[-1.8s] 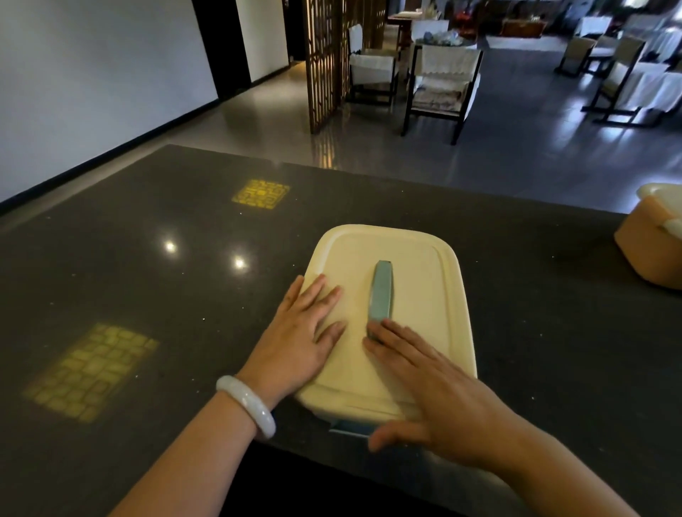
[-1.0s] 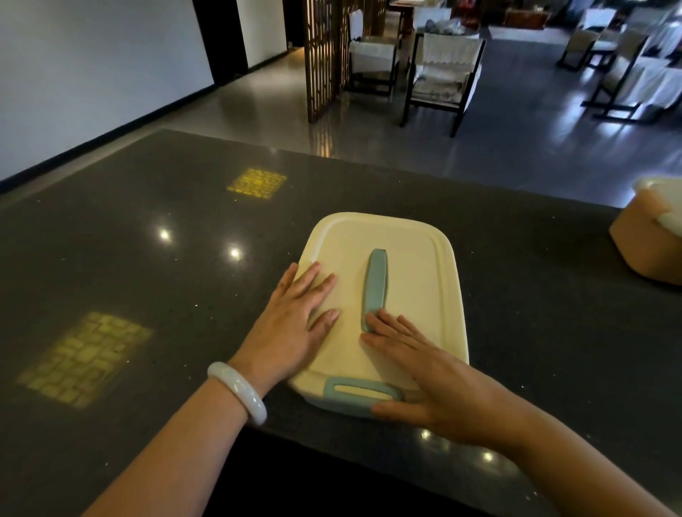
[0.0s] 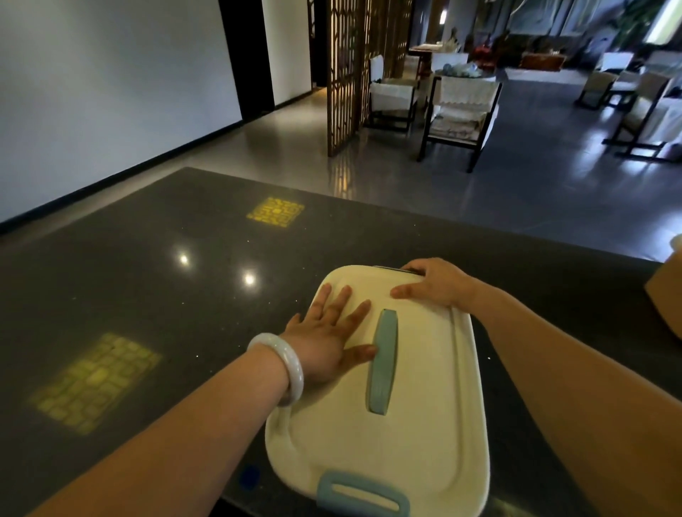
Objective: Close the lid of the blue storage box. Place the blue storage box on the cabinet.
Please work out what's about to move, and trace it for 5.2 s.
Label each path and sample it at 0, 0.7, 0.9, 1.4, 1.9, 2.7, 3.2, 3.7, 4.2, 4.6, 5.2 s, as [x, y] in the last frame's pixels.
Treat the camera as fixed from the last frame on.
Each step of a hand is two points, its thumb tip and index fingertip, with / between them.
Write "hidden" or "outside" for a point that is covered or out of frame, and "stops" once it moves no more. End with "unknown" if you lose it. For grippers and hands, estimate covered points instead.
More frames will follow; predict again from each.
blue storage box with cream lid: [382, 384] [382, 384] [379, 381] [426, 381] [444, 432] outside hidden hidden hidden hidden hidden
left hand: [372, 351]/[368, 299] [373, 351]/[368, 300] [373, 351]/[375, 299] [331, 367]/[306, 331] [337, 337]/[325, 368] [437, 424]/[425, 479] outside unknown
right hand: [389, 292]/[394, 278] [395, 273]/[395, 278] [406, 277]/[408, 284] [522, 337]/[529, 348] [589, 442]/[582, 477] outside unknown

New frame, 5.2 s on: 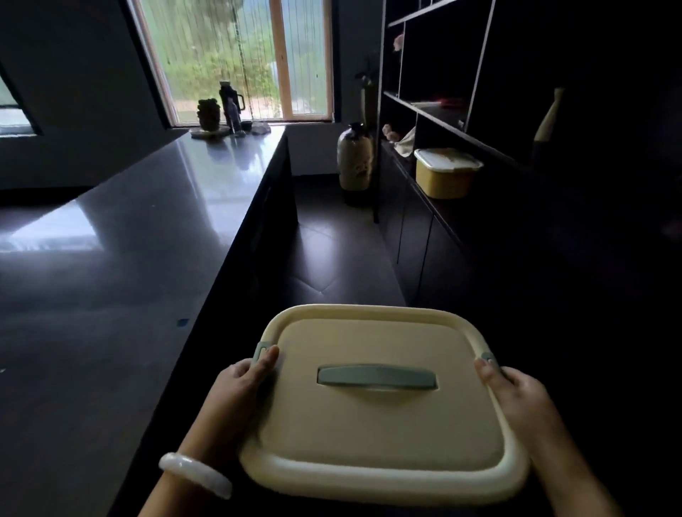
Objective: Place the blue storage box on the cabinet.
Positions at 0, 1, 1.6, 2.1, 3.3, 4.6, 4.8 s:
blue storage box with cream lid: [380, 400] [430, 281] [468, 268] [478, 274] [494, 259] [491, 256] [490, 255]
left hand: [279, 345]/[281, 373] [386, 190]/[381, 209] [440, 171]/[430, 179] [456, 181]/[448, 192] [446, 182]/[449, 186] stops
right hand: [475, 361]/[474, 386] [473, 217]/[471, 229] [487, 208]/[488, 223] [496, 215]/[499, 232] [504, 207]/[504, 226] [496, 206]/[491, 225] [496, 206]/[491, 225]

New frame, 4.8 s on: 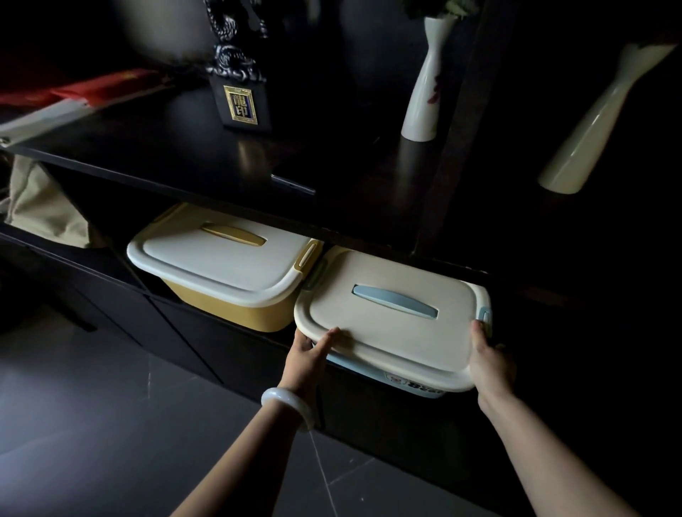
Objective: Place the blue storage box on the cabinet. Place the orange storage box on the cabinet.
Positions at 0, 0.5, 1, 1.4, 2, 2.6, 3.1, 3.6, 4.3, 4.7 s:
blue storage box with cream lid: [391, 321] [391, 319] [390, 320] [389, 321] [408, 327] stops
left hand: [342, 329]/[328, 316] [340, 329]/[328, 318] [338, 331]/[326, 319] [341, 331]/[329, 320] [468, 419]/[437, 394] outside unknown
right hand: [476, 320]/[476, 348] [476, 321]/[479, 346] [477, 322]/[484, 347] [477, 324]/[486, 347] [565, 422]/[569, 410] outside unknown

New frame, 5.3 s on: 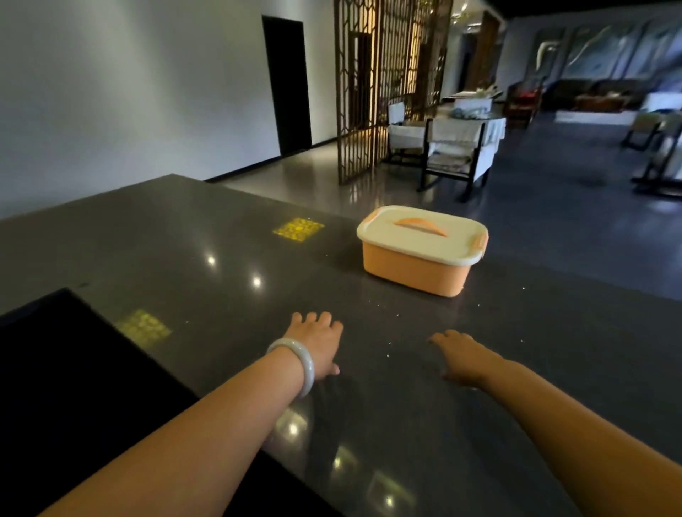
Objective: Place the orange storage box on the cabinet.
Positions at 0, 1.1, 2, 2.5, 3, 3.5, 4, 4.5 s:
orange storage box with cream lid: [420, 248] [419, 247] [478, 345] outside hidden hidden hidden hidden
left hand: [340, 366]/[336, 326] [377, 213]/[369, 227] [422, 279]/[415, 293] [652, 412]/[626, 419] unknown
right hand: [444, 372]/[430, 339] [476, 237]/[488, 250] [575, 373]/[578, 382] outside unknown

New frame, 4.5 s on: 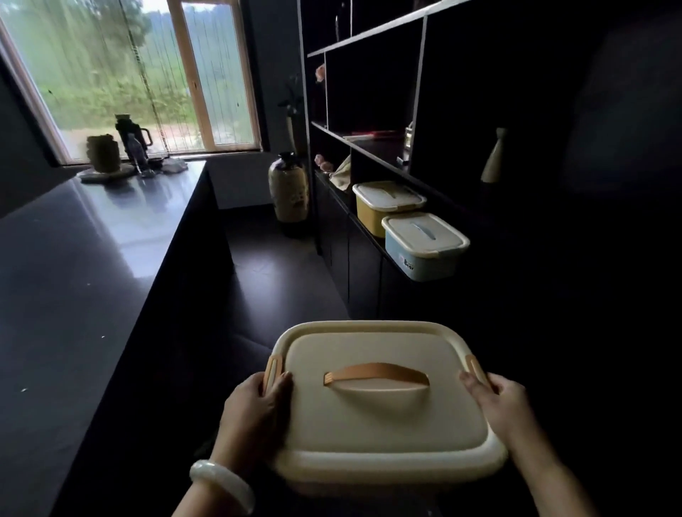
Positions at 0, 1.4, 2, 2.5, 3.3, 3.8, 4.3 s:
orange storage box with cream lid: [382, 401] [483, 311] [484, 303] [479, 295] stops
left hand: [288, 371]/[284, 389] [454, 267]/[453, 273] [438, 280]/[438, 290] [441, 272]/[445, 277] [445, 275]/[449, 275] stops
right hand: [458, 373]/[462, 385] [536, 334]/[563, 361] [537, 330]/[548, 352] [532, 321]/[543, 345] [539, 317]/[548, 339] stops

